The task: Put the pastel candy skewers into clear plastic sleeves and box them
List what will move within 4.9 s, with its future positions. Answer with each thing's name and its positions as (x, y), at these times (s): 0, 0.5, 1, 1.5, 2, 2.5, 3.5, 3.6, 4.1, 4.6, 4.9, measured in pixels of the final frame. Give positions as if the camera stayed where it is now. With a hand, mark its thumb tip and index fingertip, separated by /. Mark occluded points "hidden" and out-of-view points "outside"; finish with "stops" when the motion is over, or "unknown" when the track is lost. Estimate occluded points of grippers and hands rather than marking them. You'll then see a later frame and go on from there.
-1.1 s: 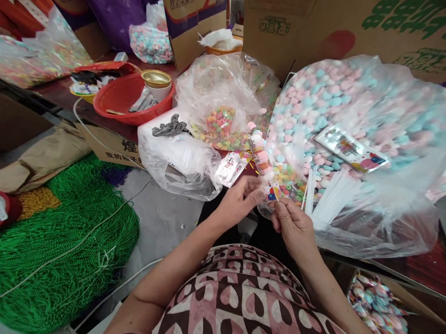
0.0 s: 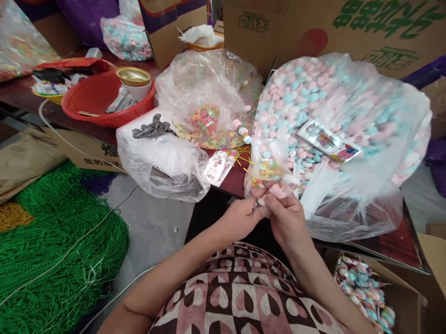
pastel candy skewer in clear sleeve: (277, 190) (276, 187) (232, 163) (223, 160) (217, 164) (214, 164) (239, 166) (240, 165) (251, 175) (246, 165) (246, 168)
gold twist tie: hidden hidden hidden hidden hidden (244, 160) (238, 179) (240, 179) (244, 191) (240, 182) (241, 184)
left hand: (278, 207)/(266, 220) (266, 199)/(259, 205) (232, 172)/(232, 184) (226, 171)/(227, 180) (220, 170)/(222, 180) (216, 168)/(220, 180) (241, 176)/(236, 188) (240, 175)/(234, 188) (243, 185)/(240, 204) (240, 174)/(239, 191) (242, 179)/(240, 195)
right hand: (266, 195)/(264, 188) (267, 189)/(271, 179) (293, 170)/(289, 174) (280, 177)/(283, 179) (269, 157)/(262, 156) (248, 162)/(250, 162) (244, 180)/(243, 183) (244, 180)/(244, 183) (243, 191)/(242, 186) (244, 183)/(244, 187) (244, 185)/(244, 190)

